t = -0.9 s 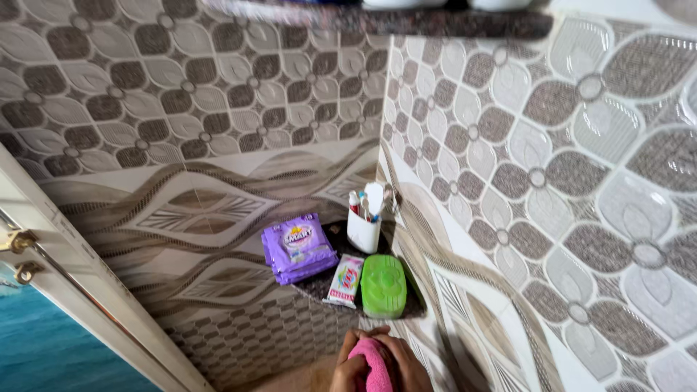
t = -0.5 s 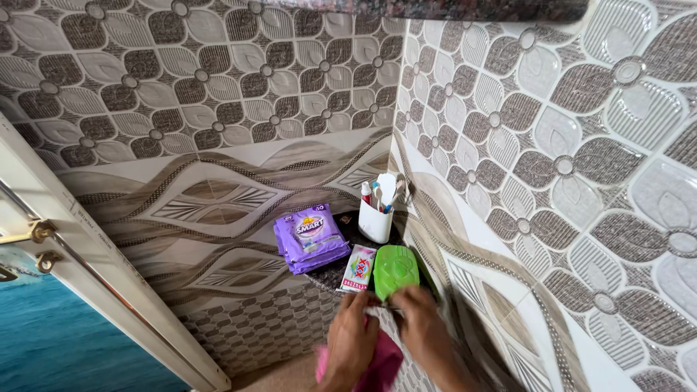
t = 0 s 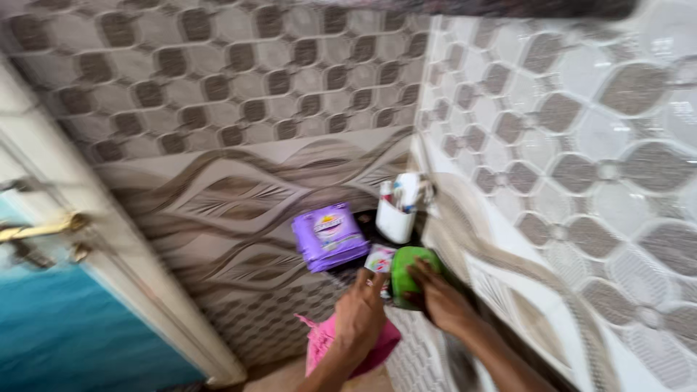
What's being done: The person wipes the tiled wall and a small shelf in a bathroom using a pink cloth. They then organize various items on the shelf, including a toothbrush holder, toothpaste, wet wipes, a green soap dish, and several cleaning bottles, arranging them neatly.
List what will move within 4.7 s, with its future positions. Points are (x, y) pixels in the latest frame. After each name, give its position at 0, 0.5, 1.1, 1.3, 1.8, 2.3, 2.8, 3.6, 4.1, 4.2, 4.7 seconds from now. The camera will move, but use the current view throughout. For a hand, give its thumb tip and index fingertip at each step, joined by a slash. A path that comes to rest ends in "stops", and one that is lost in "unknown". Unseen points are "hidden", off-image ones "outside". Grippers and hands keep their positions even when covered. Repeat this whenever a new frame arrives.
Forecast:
pink cloth: (351, 346) outside outside outside hidden hidden hidden hidden hidden hidden hidden
white toothbrush holder: (395, 220) (395, 220) (395, 220) (395, 220) (395, 220) (395, 220) (395, 220) (395, 220) (410, 220) stops
left hand: (374, 300)/(384, 281) outside outside outside (297, 322)/(294, 277) (394, 269)/(395, 238) (399, 290)/(416, 273) (398, 229)/(396, 219) (389, 199)/(389, 172) (392, 203)/(394, 178) (397, 209)/(393, 189)
right hand: (425, 293)/(413, 269) (322, 357)/(311, 316) outside outside (376, 273)/(375, 237) (439, 290)/(408, 260) (444, 304)/(427, 276) (433, 237)/(438, 210) (421, 215)/(426, 200) (420, 216)/(424, 202) (435, 208)/(428, 205)

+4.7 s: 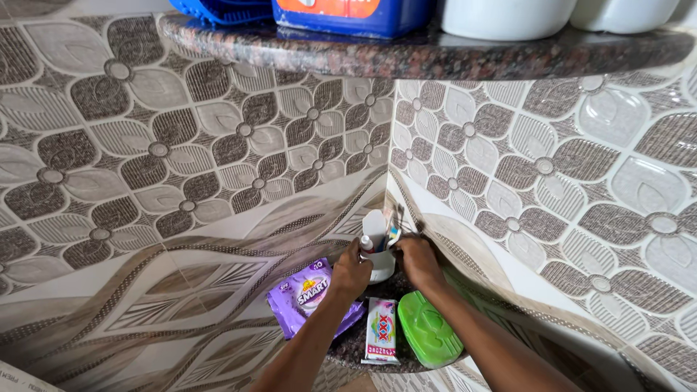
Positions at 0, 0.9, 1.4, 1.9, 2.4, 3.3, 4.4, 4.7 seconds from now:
red and white toothpaste tube: (366, 244) (366, 244) (366, 244) (370, 247) (371, 242) (383, 242) stops
bunch of toothbrushes: (392, 230) (394, 230) (395, 228) (399, 215) stops
left hand: (366, 261)/(356, 238) (367, 334)/(350, 294) (366, 333)/(352, 294) (367, 331)/(352, 292) (367, 327)/(352, 291) (367, 329)/(352, 293) (342, 378)/(345, 336) (297, 346)/(272, 323)
right hand: (403, 249)/(395, 246) (396, 232)/(394, 215) (389, 229)/(387, 212) (374, 256)/(372, 245) (373, 241)/(371, 233) (409, 256)/(400, 253) outside/(380, 359) (408, 364)/(412, 328)

